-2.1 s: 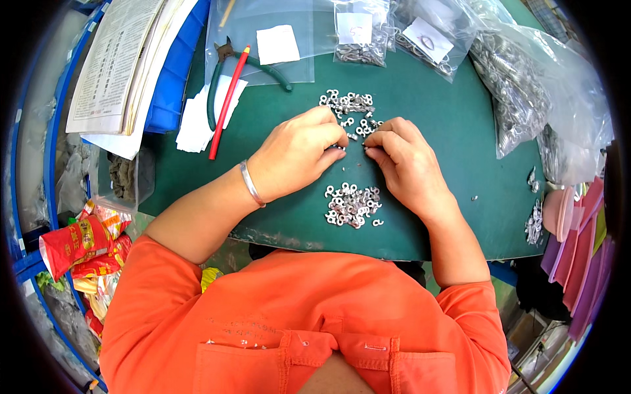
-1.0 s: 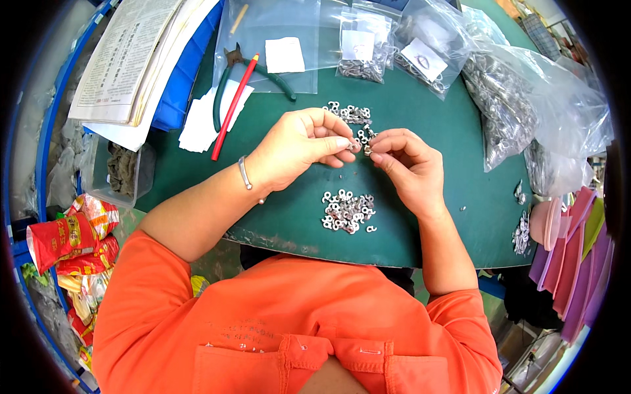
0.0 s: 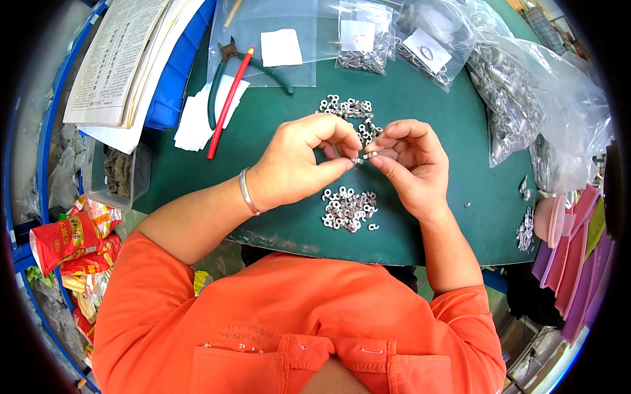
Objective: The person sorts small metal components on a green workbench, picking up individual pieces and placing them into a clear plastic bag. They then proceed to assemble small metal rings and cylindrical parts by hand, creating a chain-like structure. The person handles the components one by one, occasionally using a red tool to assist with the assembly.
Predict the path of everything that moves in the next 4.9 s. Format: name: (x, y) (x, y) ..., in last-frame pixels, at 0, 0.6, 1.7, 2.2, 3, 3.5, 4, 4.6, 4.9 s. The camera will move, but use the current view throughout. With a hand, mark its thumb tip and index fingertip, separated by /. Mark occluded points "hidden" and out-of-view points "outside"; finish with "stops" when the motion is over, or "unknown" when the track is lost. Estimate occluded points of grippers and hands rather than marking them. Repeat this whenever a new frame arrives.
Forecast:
small silver metal hook: (371, 155) (361, 134) hidden hidden hidden hidden hidden hidden hidden
small silver metal hook: hidden hidden hidden (384, 142) (385, 154) (356, 193) hidden hidden hidden
left hand: (347, 166)/(354, 151) (330, 124)/(329, 119) (325, 119)/(332, 99) (323, 118)/(332, 98) (321, 119)/(329, 100) stops
right hand: (375, 160)/(386, 132) (371, 143)/(369, 133) outside (389, 148)/(389, 137) (388, 161)/(388, 153) (373, 197)/(366, 193) (377, 147)/(382, 139) (375, 145)/(370, 140) outside

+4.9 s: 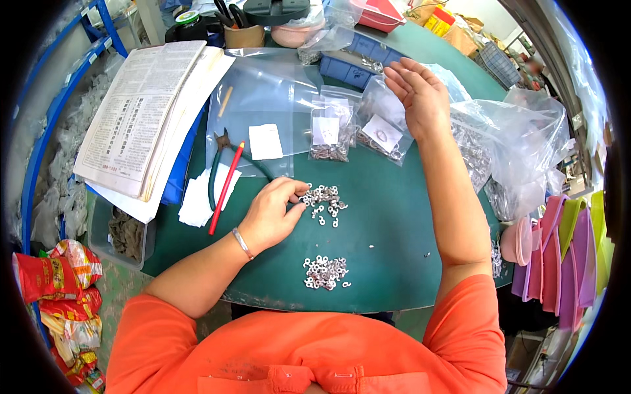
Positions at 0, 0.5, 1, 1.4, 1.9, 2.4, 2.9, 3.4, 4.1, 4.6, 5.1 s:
bunch of small silver metal hooks: (323, 199) (305, 193) (303, 195) (303, 197) (300, 216) (298, 235) (294, 227) (298, 240) (314, 251) (315, 268) (313, 275)
small silver metal hook: hidden hidden hidden hidden hidden hidden hidden (310, 214) (334, 228) (336, 244) (335, 256)
left hand: (300, 203)/(306, 187) (282, 175)/(286, 157) (278, 171)/(279, 157) (292, 171)/(309, 169) (296, 196)/(307, 192) (291, 214)/(301, 212) (283, 207)/(296, 204) (299, 218)/(308, 218) (322, 225)/(328, 234) (323, 238)/(329, 248) (326, 253)/(329, 258)
right hand: (401, 69)/(397, 61) (303, 212)/(297, 193) (305, 199)/(318, 200) (292, 166)/(297, 171) (333, 207)/(332, 195) (336, 190)/(335, 185) (302, 208)/(300, 202) (313, 209)/(309, 205) (339, 231)/(338, 227) (341, 246)/(339, 239) (344, 253)/(339, 244)

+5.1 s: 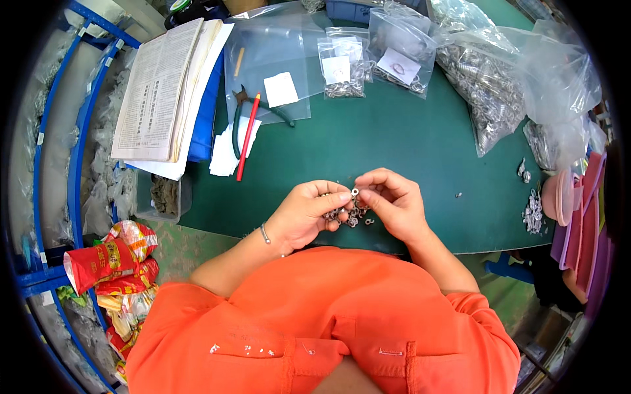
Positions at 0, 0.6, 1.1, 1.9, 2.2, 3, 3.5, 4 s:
bunch of small silver metal hooks: (333, 212) (329, 191) (329, 188) (331, 192) (332, 194) (333, 204) (324, 185) (332, 185)
small silver metal hook: hidden hidden hidden (376, 177) (368, 183) (356, 185) (359, 191) hidden
left hand: (346, 189)/(350, 195) (348, 195)/(348, 187) (321, 169)/(341, 165) (325, 172)/(347, 168) (331, 175)/(348, 170) (344, 181)/(347, 188) (314, 158)/(336, 165) (312, 160)/(346, 159)
right hand: (364, 189)/(358, 180) (363, 193)/(368, 192) (366, 198)/(367, 196) (377, 182)/(376, 175) (371, 187)/(370, 180) (358, 192)/(368, 170) (364, 190)/(364, 190) (354, 183)/(352, 172)

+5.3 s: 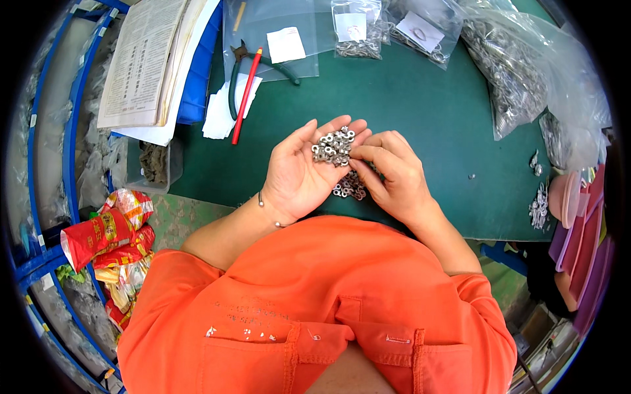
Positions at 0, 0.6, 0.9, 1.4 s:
right hand: (357, 162)/(357, 152) (368, 153)/(372, 150) (367, 155)/(373, 148) (370, 152)/(379, 143)

